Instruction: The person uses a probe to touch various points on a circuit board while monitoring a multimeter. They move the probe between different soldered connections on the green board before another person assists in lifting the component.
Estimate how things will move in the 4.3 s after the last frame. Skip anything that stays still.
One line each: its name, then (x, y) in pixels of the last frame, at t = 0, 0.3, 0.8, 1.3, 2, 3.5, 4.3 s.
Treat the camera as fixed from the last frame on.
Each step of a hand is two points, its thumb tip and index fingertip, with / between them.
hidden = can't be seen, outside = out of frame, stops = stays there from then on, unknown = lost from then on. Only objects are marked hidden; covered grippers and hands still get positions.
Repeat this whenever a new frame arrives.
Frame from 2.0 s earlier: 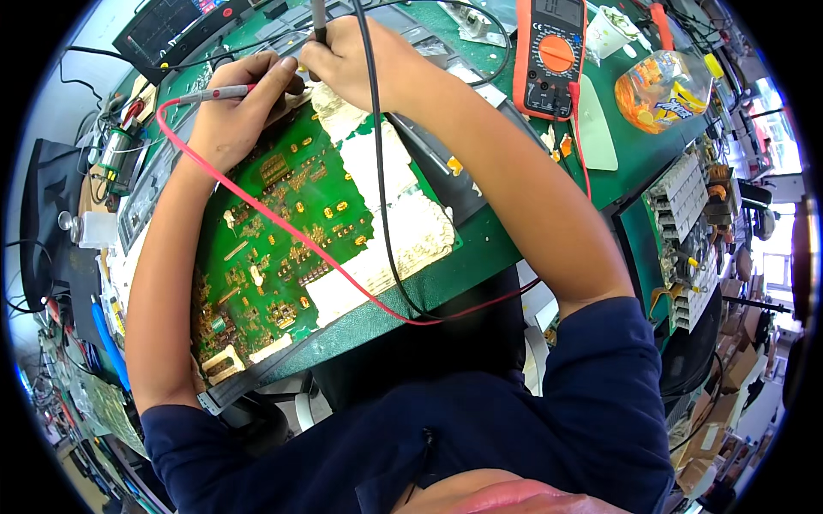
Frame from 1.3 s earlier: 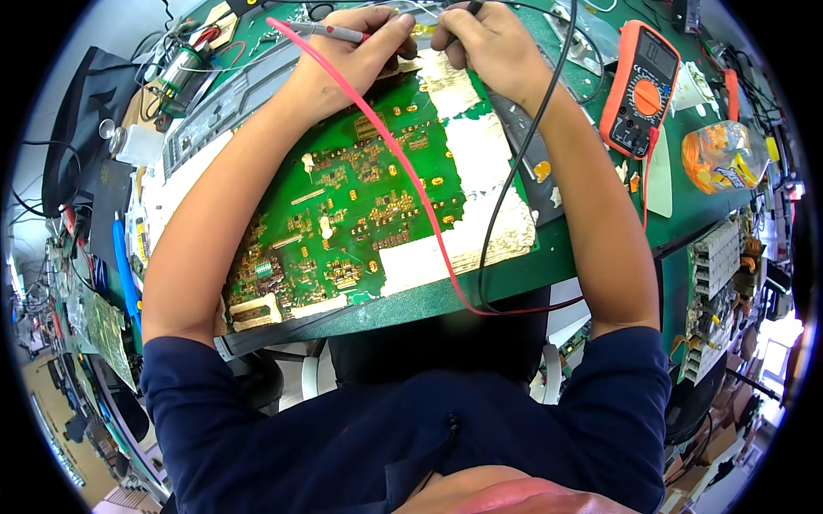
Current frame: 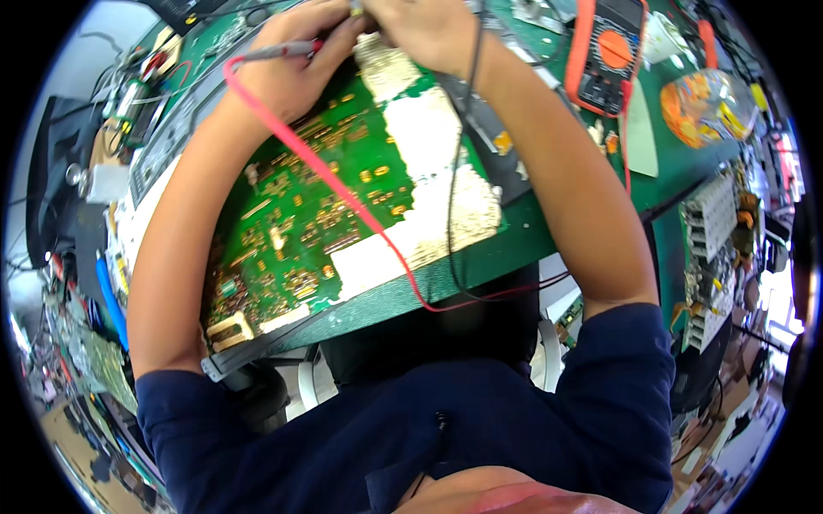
red multimeter probe: (283, 50) (273, 38) (251, 32) (284, 32) (285, 35) hidden hidden
black multimeter probe: hidden outside outside (455, 25) hidden hidden hidden
metal tweezers: hidden hidden (470, 125) (470, 125) (477, 128) (435, 11) (428, 10)
left hand: (358, 25)/(355, 21) (354, 17)/(354, 28) outside/(323, 18) outside/(341, 23) outside/(351, 23) outside/(352, 20) outside/(358, 23)
right hand: outside/(388, 17) outside/(376, 21) outside outside (470, 79)/(471, 65) (435, 15)/(445, 11) (423, 21)/(432, 20)

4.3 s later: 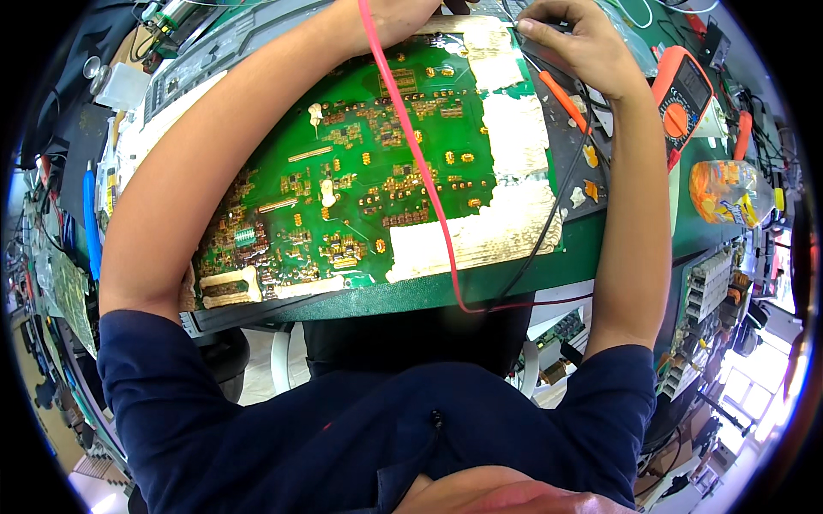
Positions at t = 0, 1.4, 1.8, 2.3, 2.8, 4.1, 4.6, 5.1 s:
red multimeter probe: hidden hidden hidden outside (429, 47) outside (420, 10) (425, 12)
metal tweezers: (550, 24) (538, 24) (534, 15) (528, 14) (549, 24) hidden (557, 25) hidden
left hand: outside/(459, 5) outside/(466, 4) outside/(465, 4) outside (481, 35)/(496, 18) outside outside (455, 1)/outside
right hand: (519, 28)/(523, 29) (514, 25)/(522, 29) (516, 25)/(532, 19) (510, 24)/(530, 8) (506, 28)/(520, 18) (517, 8)/(530, 7) (511, 20)/(524, 12) (507, 19)/(523, 17)

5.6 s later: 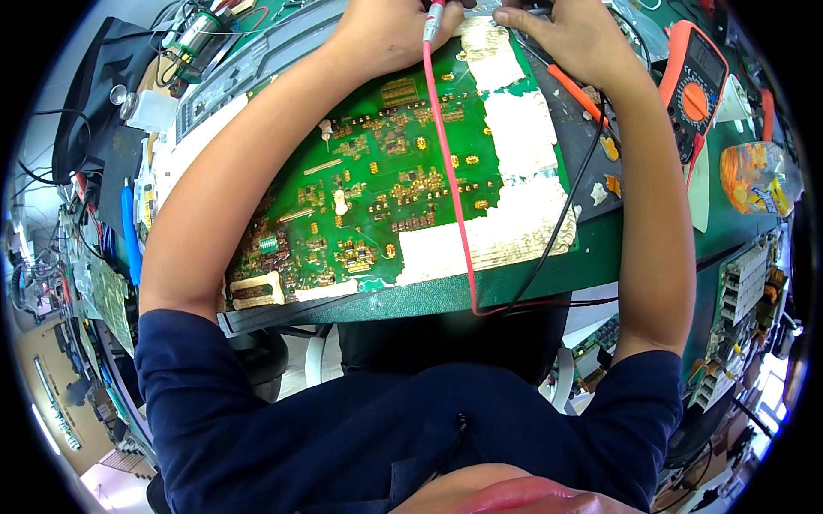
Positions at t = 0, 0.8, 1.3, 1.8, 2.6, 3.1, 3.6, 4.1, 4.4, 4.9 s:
red multimeter probe: (433, 18) (436, 17) (443, 19) (440, 37) (439, 40) (429, 31) (422, 17) (424, 19) (427, 24) (442, 36)
left hand: (446, 4)/(455, 2) (445, 3)/(458, 1) (459, 14)/(469, 9) (464, 21)/(481, 16) (468, 22)/(478, 12) (469, 19)/(466, 12) (445, 3)/outside (447, 4)/(451, 1) (466, 12)/(464, 5) (477, 20)/(463, 13)
right hand: (503, 16)/(516, 9) (511, 19)/(513, 12) (513, 17)/(511, 7) (519, 18)/(518, 7) (510, 17)/(515, 13) (511, 16)/(516, 7) (519, 19)/(522, 6) (510, 21)/(513, 11) (509, 18)/(513, 10) (513, 14)/(516, 4)

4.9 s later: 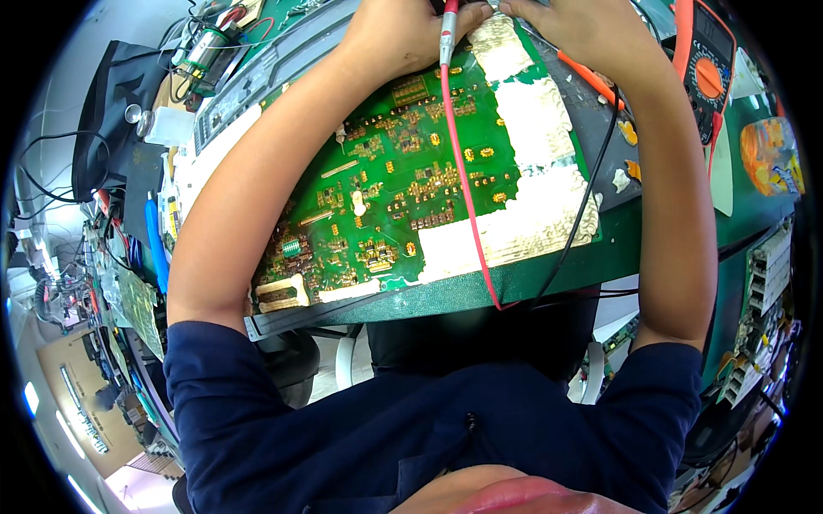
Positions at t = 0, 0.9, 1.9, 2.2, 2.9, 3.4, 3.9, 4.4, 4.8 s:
red multimeter probe: (447, 31) (444, 20) (449, 12) (450, 10) (381, 4) stops
metal tweezers: hidden hidden hidden hidden hidden hidden (539, 28) (527, 27) (518, 18)
left hand: (480, 11)/(465, 5) (454, 1)/outside (455, 2)/(456, 1) (456, 2)/(458, 2) outside outside outside outside outside/(467, 3)
right hand: (514, 2)/outside (522, 0)/outside (507, 8)/(512, 1) (497, 4)/outside outside outside outside outside outside

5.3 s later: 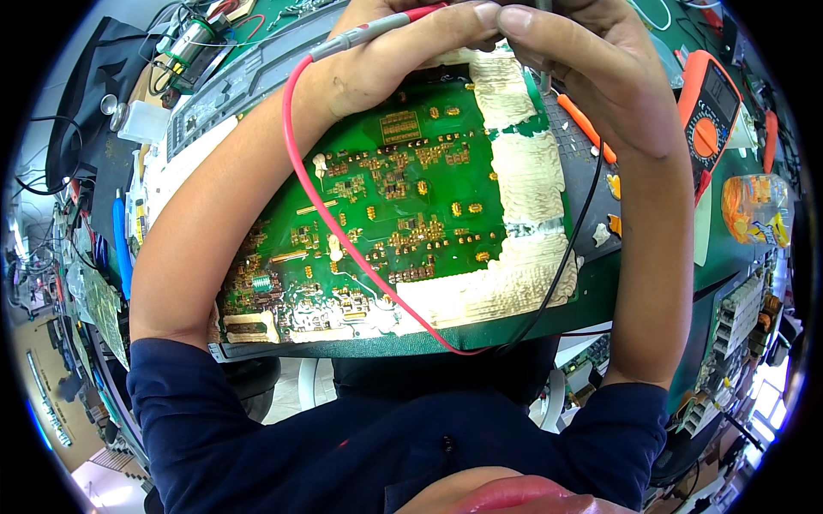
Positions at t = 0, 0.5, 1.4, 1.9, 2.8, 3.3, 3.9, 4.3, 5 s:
red multimeter probe: (379, 27) (383, 28) (383, 31) (388, 36) (430, 460) (425, 464) (398, 112) (400, 116) (377, 29)
metal tweezers: (545, 75) (545, 73) (545, 76) (557, 51) (564, 37) (565, 44) (565, 51) (566, 57) (543, 38)
left hand: (480, 16)/(480, 36) (490, 23)/(489, 32) (492, 27)/(496, 39) (501, 25)/(489, 41) (528, 472)/(608, 401) (519, 456)/(605, 402) (529, 146)/(537, 114) (540, 167)/(541, 119) (419, 9)/(427, 6)
right hand: (498, 8)/outside (489, 15)/(463, 1) (520, 8)/(471, 8) outside outside outside outside outside (516, 32)/(508, 18)

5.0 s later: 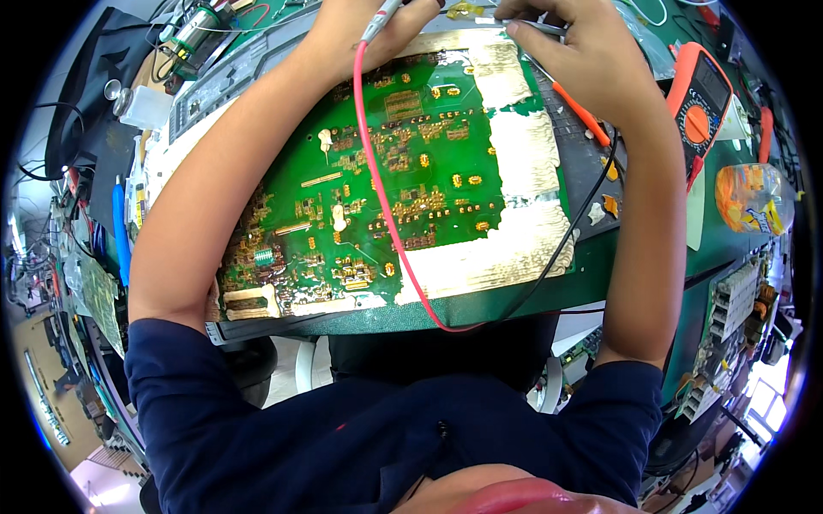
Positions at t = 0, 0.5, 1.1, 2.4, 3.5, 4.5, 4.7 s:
right hand: (515, 21)/(508, 9) (530, 37)/(521, 27) (524, 38)/(515, 28) (518, 34)/(513, 31) (528, 35)/(519, 29) (509, 32)/(510, 28) (509, 29)/(511, 26)

